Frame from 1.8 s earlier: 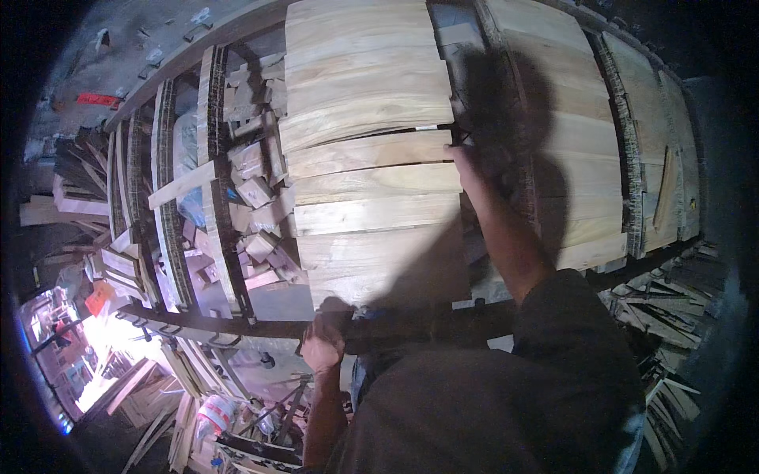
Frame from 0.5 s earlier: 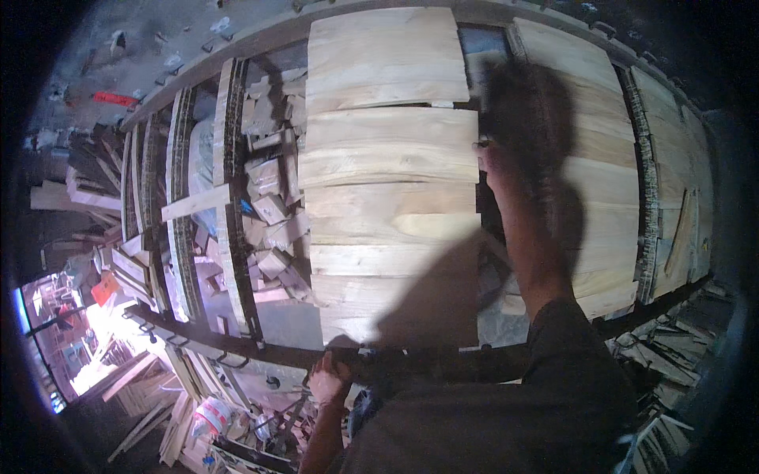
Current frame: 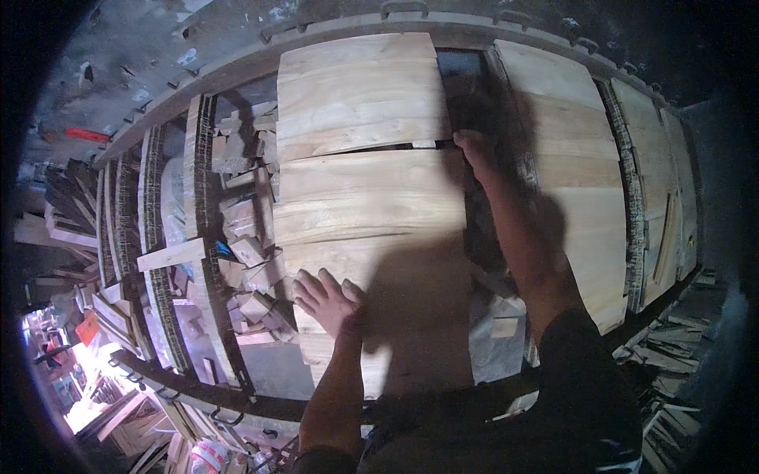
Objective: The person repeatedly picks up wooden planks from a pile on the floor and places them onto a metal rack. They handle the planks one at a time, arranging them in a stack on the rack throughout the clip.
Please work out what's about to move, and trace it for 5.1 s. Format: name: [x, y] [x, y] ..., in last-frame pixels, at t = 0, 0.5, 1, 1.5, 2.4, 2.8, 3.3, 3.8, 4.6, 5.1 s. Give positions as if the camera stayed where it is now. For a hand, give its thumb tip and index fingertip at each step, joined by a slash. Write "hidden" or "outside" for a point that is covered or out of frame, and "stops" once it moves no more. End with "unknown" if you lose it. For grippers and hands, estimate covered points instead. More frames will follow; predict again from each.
pale wooden plank: [362, 128] [365, 134] [366, 132] [364, 128] [324, 71] [297, 42] [370, 133] [367, 131] [367, 130] [360, 133]
right hand: [453, 136]/[454, 140] [448, 138]/[445, 137] [452, 132]/[450, 134] [450, 123]/[447, 114] [336, 63]/[356, 52] [281, 50]/[281, 18] [328, 147]/[329, 124] [385, 133]/[387, 113] [451, 129]/[448, 131] [451, 138]/[446, 135]

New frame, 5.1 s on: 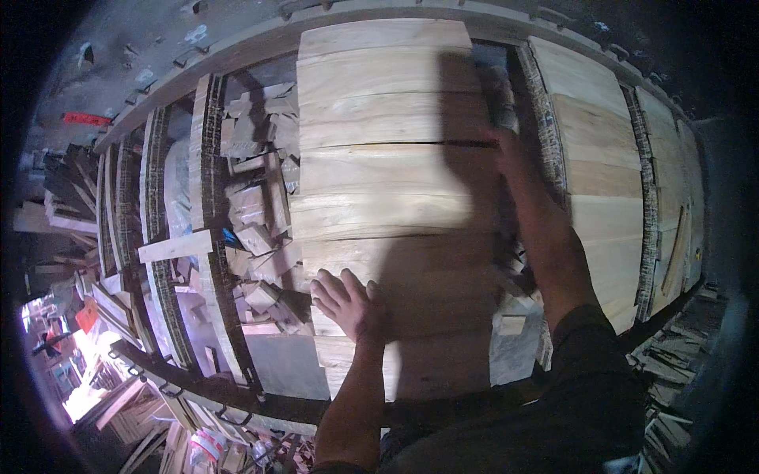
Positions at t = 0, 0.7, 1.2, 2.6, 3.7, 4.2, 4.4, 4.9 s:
pale wooden plank: [394, 118] [398, 159] stops
long knotty wooden plank: [406, 367] [406, 367] [404, 370] [411, 372] [419, 361] [418, 363] [407, 377] [383, 406]
left hand: [368, 285]/[343, 274] [375, 281]/[346, 263] [341, 354]/[327, 345] [343, 457]/[335, 447] [346, 468]/[347, 463] [353, 454]/[345, 445] [353, 450]/[344, 442] [364, 456]/[353, 447]
right hand: [488, 133]/[482, 129] [440, 374]/[434, 367] [422, 383]/[411, 383] [410, 434]/[405, 421] [483, 332]/[490, 324] [483, 311]/[485, 303] [482, 311]/[482, 303] [478, 299]/[483, 294]

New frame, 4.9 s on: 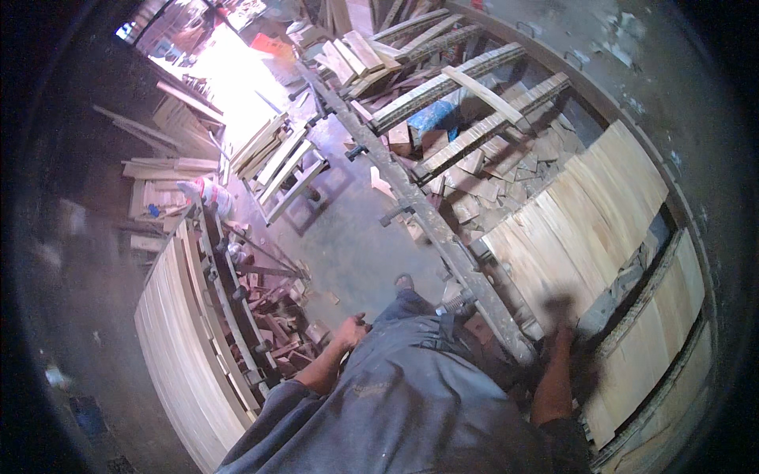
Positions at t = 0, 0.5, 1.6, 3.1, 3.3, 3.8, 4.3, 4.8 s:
narrow pale wooden plank: [292, 193] [292, 193] [292, 193] [288, 165] [281, 157] [307, 142] [426, 214] [526, 286]
left hand: [369, 327]/[362, 315] [351, 333]/[348, 324] [313, 311]/[313, 309] [280, 161]/[284, 158] [268, 144]/[282, 146] [271, 135]/[303, 125] [400, 142]/[420, 141] [496, 224]/[495, 227]
right hand: [557, 318]/[557, 322] [570, 347]/[571, 348] [447, 191]/[451, 182] [366, 164]/[384, 143] [365, 160]/[381, 144] [303, 191]/[312, 184] [424, 295]/[445, 297] [558, 357]/[567, 351]

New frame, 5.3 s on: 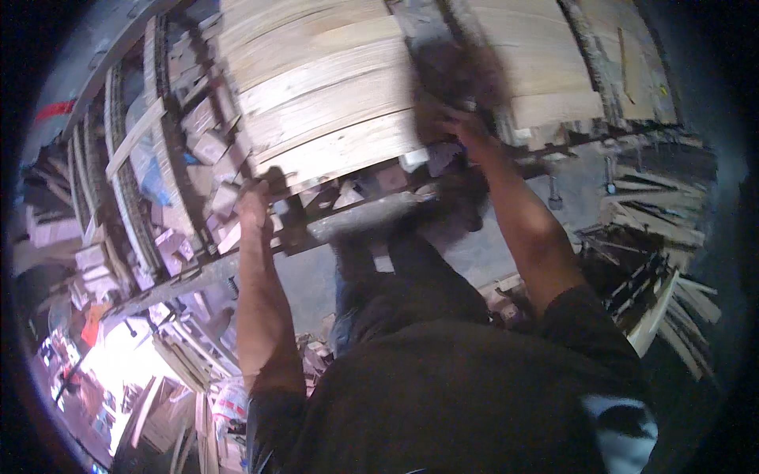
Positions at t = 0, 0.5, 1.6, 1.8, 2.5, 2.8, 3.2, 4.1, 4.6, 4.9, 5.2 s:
long knotty wooden plank: [332, 121] [332, 121] [332, 121] [332, 121] [332, 121] [332, 121] [332, 121] [353, 145] [355, 141] [344, 132] [334, 106]
narrow pale wooden plank: [350, 148] [355, 149] [360, 151] [361, 150] [359, 150] [319, 183] [278, 287] [238, 343] [236, 337] [237, 328] [235, 319]
left hand: [268, 181]/[270, 175] [263, 191]/[268, 181] [267, 199]/[271, 186] [270, 198]/[275, 185] [268, 193]/[267, 181] [192, 223]/[196, 207] [187, 281]/[205, 264] [198, 355]/[205, 338] stops
right hand: [449, 130]/[439, 114] [449, 128]/[448, 115] [450, 134]/[447, 123] [447, 131]/[444, 123] [459, 131]/[459, 122] [422, 195]/[432, 148] [317, 304]/[313, 292] [369, 145]/[359, 142] [357, 151]/[361, 140] [352, 134]/[361, 125] [343, 125]/[342, 114]

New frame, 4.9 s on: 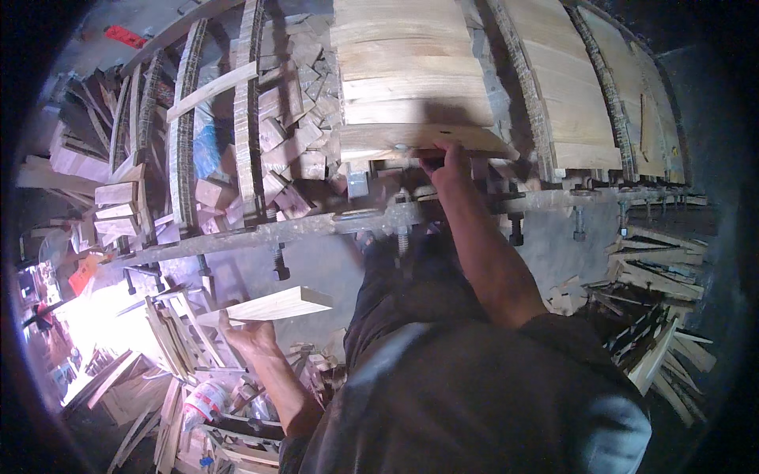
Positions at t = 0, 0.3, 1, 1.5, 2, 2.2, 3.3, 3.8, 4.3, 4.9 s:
long knotty wooden plank: [425, 141] [424, 116] [338, 142] [184, 177] [180, 170] [180, 170] [180, 170] [180, 170] [180, 170] hidden
narrow pale wooden plank: [267, 307] [270, 294] [263, 319] [197, 304] [191, 287] [196, 259] [189, 177] [189, 177] [189, 177] hidden
thin wooden strip: hidden hidden hidden hidden hidden hidden hidden [170, 333] [170, 333] [158, 356]
left hand: [225, 310]/[232, 301] [223, 315]/[231, 300] [222, 350]/[225, 338] [162, 338]/[161, 315] [160, 312]/[155, 289] [167, 285]/[170, 263] [265, 382]/[272, 375] [217, 397]/[218, 395] [210, 426]/[209, 429] [212, 427]/[217, 437]
right hand: [432, 143]/[438, 139] [429, 133]/[428, 125] [314, 160]/[312, 154] [195, 207]/[196, 207] [220, 307]/[222, 295] [235, 278]/[236, 263] [281, 178]/[288, 176] [308, 194]/[314, 181] [199, 315]/[198, 308] [169, 347]/[166, 341]

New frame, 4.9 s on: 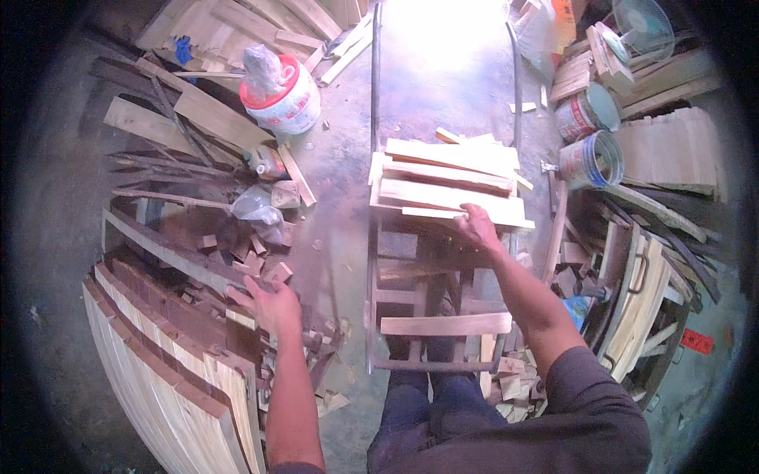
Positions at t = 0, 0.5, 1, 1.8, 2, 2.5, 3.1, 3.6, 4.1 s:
wide wooden board: [451, 156] [451, 156] [451, 156] [435, 195] [435, 191] [431, 189] [408, 255] [418, 270] [423, 293]
thin wooden strip: [467, 218] [440, 300] [440, 300] [440, 300] [440, 300] [440, 300] [440, 300] hidden hidden
short pinkish wooden plank: [446, 198] [446, 198] [447, 191] [441, 286] stops
narrow wooden slat: [447, 177] [440, 173] [446, 172] [451, 262] stops
right hand: [457, 219]/[464, 207] [438, 158]/[446, 154] [439, 193]/[444, 180] [446, 226]/[444, 195] [449, 207]/[435, 178] [440, 194]/[437, 167] [444, 288]/[451, 258] [459, 312]/[455, 296] [465, 332]/[476, 313]

